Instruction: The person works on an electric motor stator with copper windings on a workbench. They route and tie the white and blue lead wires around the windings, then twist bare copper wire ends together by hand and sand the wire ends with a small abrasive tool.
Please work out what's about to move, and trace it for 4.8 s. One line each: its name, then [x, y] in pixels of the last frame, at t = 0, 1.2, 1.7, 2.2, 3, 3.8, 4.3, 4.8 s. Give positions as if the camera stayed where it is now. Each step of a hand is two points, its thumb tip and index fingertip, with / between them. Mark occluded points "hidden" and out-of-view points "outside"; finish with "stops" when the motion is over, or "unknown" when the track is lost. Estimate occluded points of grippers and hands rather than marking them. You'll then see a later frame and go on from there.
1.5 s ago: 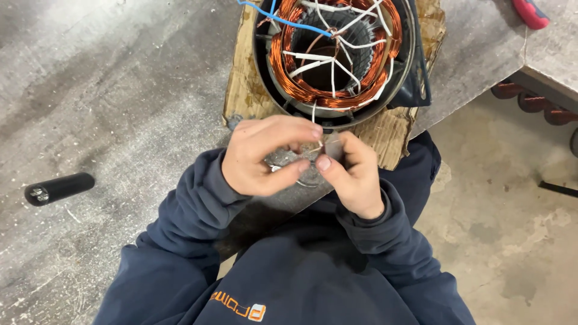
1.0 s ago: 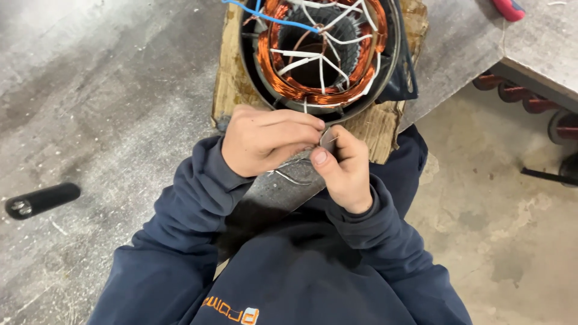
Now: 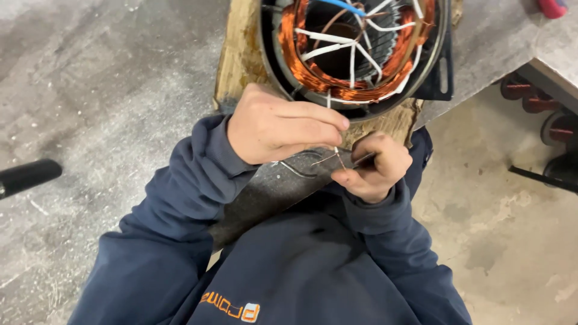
small metal wire scraping tool: [363, 160] [366, 154] [354, 152] [354, 159] [351, 156] [352, 154] [382, 178] [353, 149]
right hand: [330, 173]/[359, 152] [342, 159]/[370, 145] [319, 161]/[358, 141] [320, 167]/[354, 154] [321, 156]/[362, 142] [321, 157]/[358, 140] [345, 178]/[376, 169] [343, 179]/[331, 146]

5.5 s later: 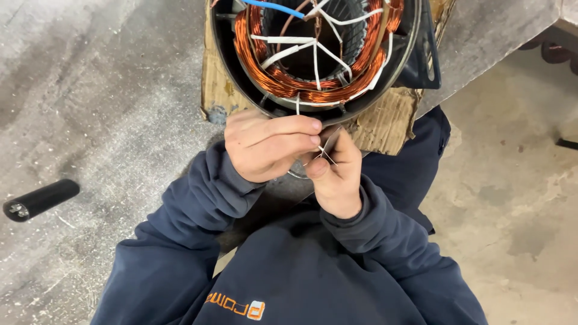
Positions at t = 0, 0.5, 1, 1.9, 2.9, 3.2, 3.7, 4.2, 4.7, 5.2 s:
small metal wire scraping tool: [329, 144] [331, 144] [389, 208] [337, 143] [414, 177] [347, 165] [326, 153] [326, 151] [428, 189] [375, 162]
white-sleeved lead wire with bare copper ends: [320, 147] [321, 147] [321, 150] [311, 131] [315, 134] [317, 133] [320, 137] [320, 137] [316, 142] [309, 153]
left hand: [310, 144]/[314, 138] [308, 146]/[312, 139] [313, 141]/[315, 138] [303, 133]/[296, 123] [303, 131]/[300, 126] [305, 133]/[302, 128] [308, 141]/[308, 130] [305, 137]/[311, 131] [305, 135]/[307, 134] [296, 142]/[298, 139]
right hand: [318, 169]/[311, 144] [325, 156]/[314, 141] [366, 208]/[362, 196] [330, 163]/[336, 138] [407, 191]/[410, 161] [352, 185]/[370, 127] [333, 163]/[328, 134] [335, 161]/[331, 138] [442, 196]/[434, 172] [377, 154]/[378, 146]

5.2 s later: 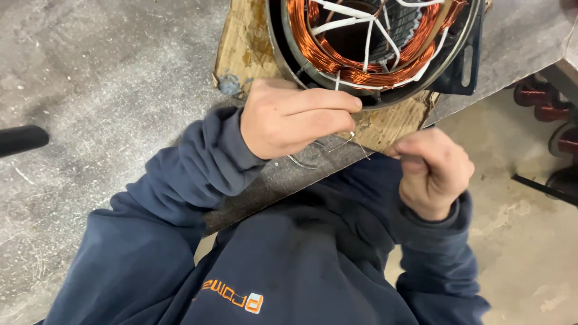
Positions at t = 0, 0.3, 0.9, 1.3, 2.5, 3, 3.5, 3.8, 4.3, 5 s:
small metal wire scraping tool: [408, 158] [379, 140] [365, 134] [363, 132] [363, 139] [354, 138] [364, 140] [374, 162] [372, 133] [387, 184]
left hand: [338, 121]/[346, 117] [332, 119]/[347, 115] [336, 117]/[343, 113] [338, 117]/[345, 110] [340, 118]/[343, 111] [338, 113]/[343, 108] [341, 118]/[344, 112] [341, 121]/[342, 116] [341, 122]/[348, 116] [349, 131]/[348, 119]
right hand: [414, 150]/[414, 142] [355, 133]/[379, 124] [338, 134]/[374, 115] [340, 131]/[382, 113] [332, 144]/[386, 128] [330, 137]/[380, 125] [329, 149]/[380, 125] [347, 159]/[399, 150] [358, 162]/[359, 131] [366, 182]/[369, 174]

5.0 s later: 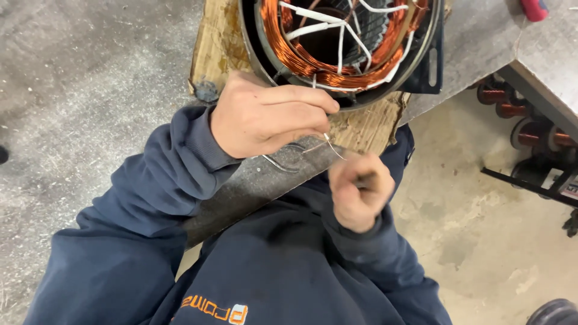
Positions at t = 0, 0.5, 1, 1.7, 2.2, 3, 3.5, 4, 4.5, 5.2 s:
small metal wire scraping tool: [361, 183] [332, 165] [323, 154] [322, 155] [348, 161] [328, 145] [346, 155] [342, 145] [351, 146] [332, 142]
left hand: [321, 132]/[320, 120] [315, 128]/[317, 123] [311, 137]/[311, 126] [310, 135]/[311, 126] [314, 136]/[318, 127] [310, 138]/[318, 129] [312, 131]/[319, 123] stops
right hand: [341, 182]/[344, 174] [330, 170]/[315, 148] [329, 159]/[332, 151] [336, 161]/[339, 144] [335, 169]/[350, 144] [332, 157]/[321, 151] [370, 172]/[341, 167] [357, 148]/[325, 148] [376, 150]/[339, 149] [352, 139]/[328, 139]

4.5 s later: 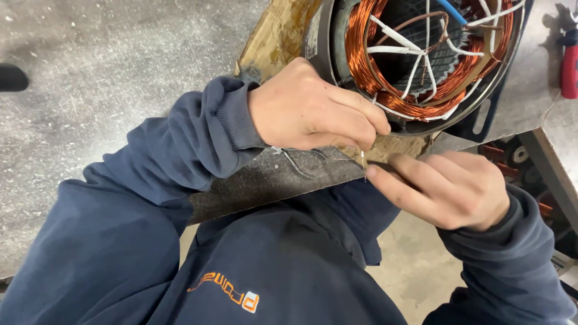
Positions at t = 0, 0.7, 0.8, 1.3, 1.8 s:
small metal wire scraping tool: [383, 167] [368, 158] [368, 156] [369, 240] [371, 187]
white-sleeved lead wire with bare copper ends: [362, 153] [358, 152] [358, 151] [359, 158] [350, 160]
left hand: [354, 145]/[363, 139] [352, 145]/[359, 139] [352, 144]/[359, 139] [353, 152]/[358, 147] [342, 157]/[349, 149]
right hand: [405, 178]/[372, 167] [389, 161]/[367, 154] [389, 162]/[365, 154] [391, 248]/[367, 238] [374, 191]/[377, 169]

